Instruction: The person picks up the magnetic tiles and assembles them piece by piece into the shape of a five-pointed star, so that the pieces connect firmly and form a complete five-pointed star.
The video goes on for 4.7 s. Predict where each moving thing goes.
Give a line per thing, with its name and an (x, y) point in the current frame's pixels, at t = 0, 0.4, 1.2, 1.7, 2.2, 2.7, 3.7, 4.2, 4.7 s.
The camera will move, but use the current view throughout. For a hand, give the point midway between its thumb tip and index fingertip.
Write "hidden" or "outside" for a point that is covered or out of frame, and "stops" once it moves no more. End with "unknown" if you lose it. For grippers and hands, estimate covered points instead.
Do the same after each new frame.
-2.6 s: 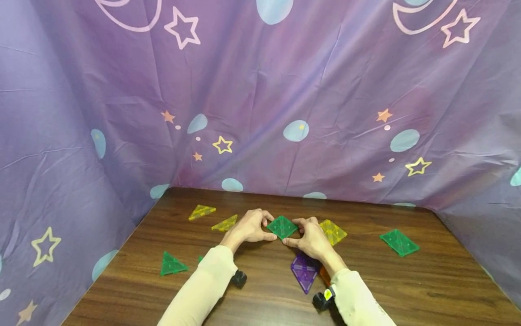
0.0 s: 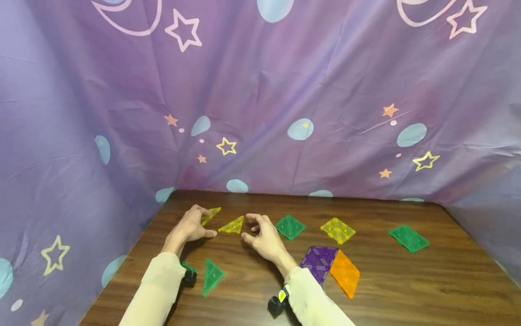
yellow triangle tile: (210, 215) (212, 216) (215, 223) (218, 228) (222, 229) stops
left hand: (222, 223) (224, 224) (223, 224) (229, 230) (234, 231) (236, 231) (237, 230) (235, 228) (202, 234)

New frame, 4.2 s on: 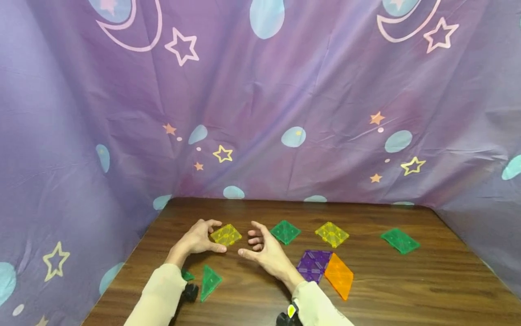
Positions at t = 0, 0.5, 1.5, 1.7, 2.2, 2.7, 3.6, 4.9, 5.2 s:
left hand: (232, 233) (199, 240) (203, 261) (205, 264) (205, 274) (208, 276) (209, 275) (209, 267) (228, 252)
right hand: (253, 233) (251, 236) (229, 258) (223, 273) (221, 274) (221, 273) (270, 239) (327, 263) (326, 263)

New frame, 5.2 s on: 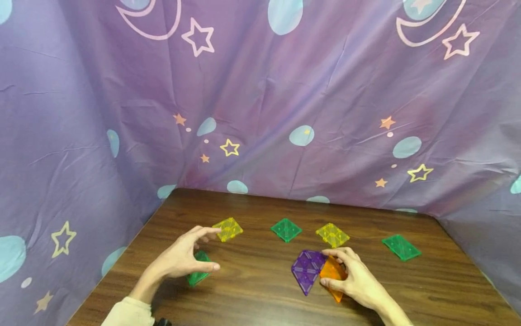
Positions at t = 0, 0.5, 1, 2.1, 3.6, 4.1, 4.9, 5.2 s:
purple and orange tile assembly: (320, 272) (317, 273) (316, 272) (322, 268) (314, 276) (315, 281) stops
left hand: (230, 245) (298, 262) (307, 268) (323, 270) (318, 271) (319, 274) stops
right hand: (326, 263) (329, 262) (333, 262) (340, 253) (325, 267) (378, 247) (404, 253) (400, 256)

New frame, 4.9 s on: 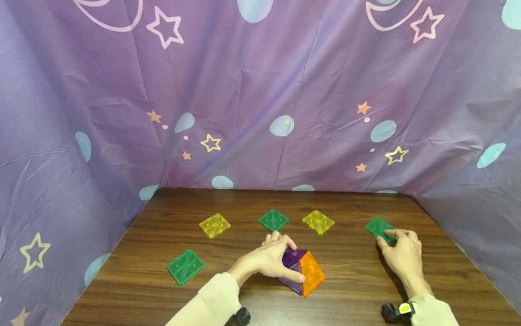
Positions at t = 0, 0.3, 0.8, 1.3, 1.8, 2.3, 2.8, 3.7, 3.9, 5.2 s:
purple and orange tile assembly: (302, 270) (302, 270) (301, 273) (297, 277) (295, 279) (295, 279) (295, 279) (295, 279) (295, 279) (298, 269)
green diamond tile pair: (380, 230) (379, 234) (367, 236) (356, 241) (339, 247) (330, 250) stops
left hand: (305, 262) (305, 262) (305, 265) (304, 265) (310, 243) (323, 246) (320, 247) (320, 243) (321, 241) (301, 262)
right hand: (386, 232) (382, 235) (369, 238) (359, 244) (346, 250) (343, 248) (341, 248) (341, 242) stops

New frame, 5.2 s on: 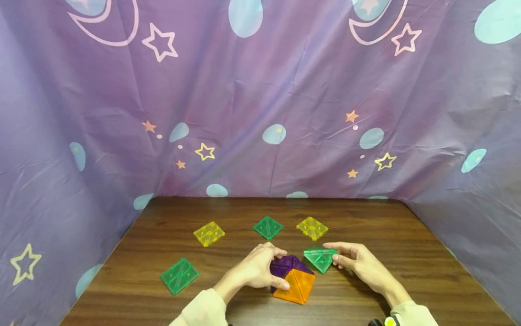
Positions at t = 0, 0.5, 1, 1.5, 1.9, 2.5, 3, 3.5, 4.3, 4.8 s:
purple and orange tile assembly: (292, 276) (295, 269) (299, 268) (299, 267) (297, 268) (297, 267) (296, 269) (295, 270) (294, 275) (294, 275)
left hand: (295, 268) (299, 258) (302, 256) (300, 255) (299, 255) (298, 255) (297, 256) (296, 259) (294, 245) (299, 234)
right hand: (334, 249) (333, 249) (333, 252) (331, 254) (333, 247) (340, 225) (332, 224) (326, 230) (325, 233) (321, 234)

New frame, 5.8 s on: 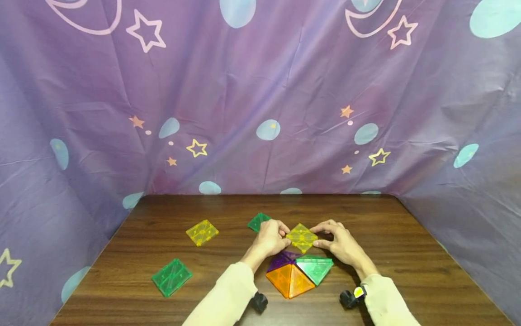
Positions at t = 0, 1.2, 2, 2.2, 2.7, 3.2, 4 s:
purple and orange tile assembly: (290, 273) (290, 273) (290, 273) (289, 272) (291, 271) (283, 254) (285, 250)
green diamond tile pair: (315, 269) (315, 269) (315, 269) (315, 269) (317, 271) (305, 265) (305, 260)
left hand: (296, 235) (299, 225) (285, 240) (285, 253) (293, 264) (286, 247) (287, 242)

